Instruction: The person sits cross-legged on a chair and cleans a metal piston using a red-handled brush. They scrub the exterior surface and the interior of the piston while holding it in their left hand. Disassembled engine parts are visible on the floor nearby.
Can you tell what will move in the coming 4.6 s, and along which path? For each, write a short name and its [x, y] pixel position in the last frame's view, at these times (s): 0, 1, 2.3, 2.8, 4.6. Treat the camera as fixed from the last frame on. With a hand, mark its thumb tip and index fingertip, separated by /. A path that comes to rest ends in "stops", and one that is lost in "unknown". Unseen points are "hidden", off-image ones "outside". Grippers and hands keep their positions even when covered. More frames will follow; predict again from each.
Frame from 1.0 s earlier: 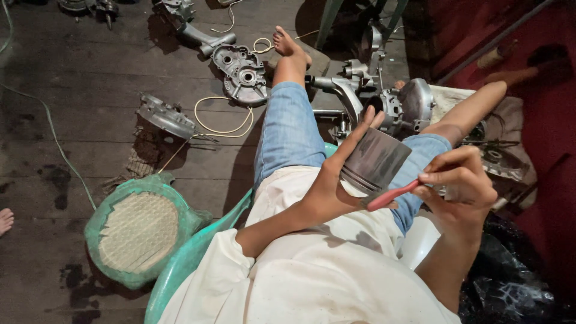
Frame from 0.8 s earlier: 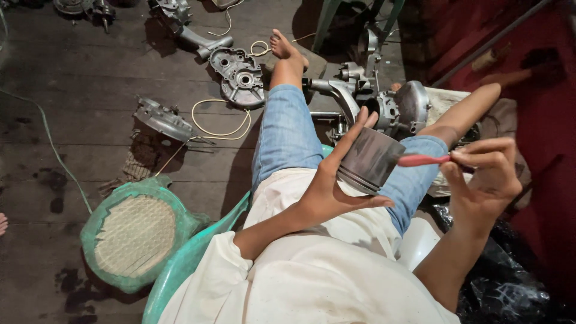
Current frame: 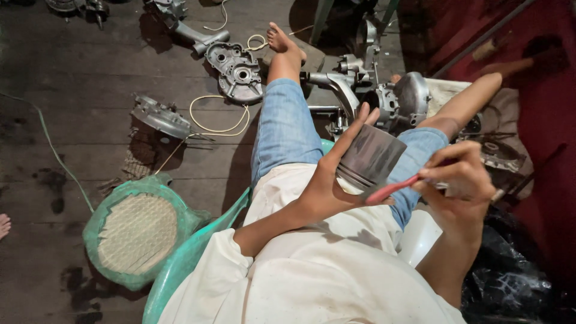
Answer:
metal piston: [371, 159] [405, 137] outside outside outside
red-handled brush: [394, 188] [478, 136] outside outside outside
left hand: [392, 202]/[362, 104] [412, 186]/[406, 74] outside outside outside
right hand: [409, 181]/[423, 175] [514, 151]/[509, 145] outside outside outside

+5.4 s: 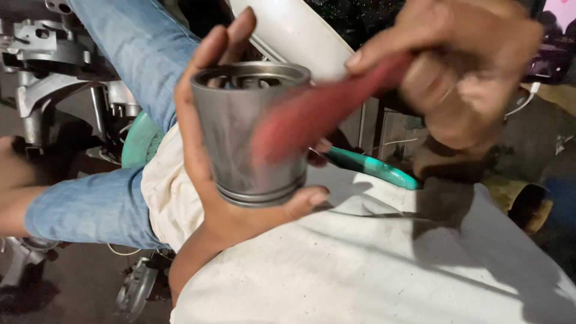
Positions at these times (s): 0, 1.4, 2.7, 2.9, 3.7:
metal piston: [252, 133] outside outside outside outside
red-handled brush: [333, 101] [180, 172] [126, 108] [84, 129] outside
left hand: [320, 200]/[207, 37] outside outside outside outside
right hand: [410, 66]/[391, 48] [122, 124]/[120, 124] [77, 83]/[83, 67] [82, 113]/[43, 116] outside

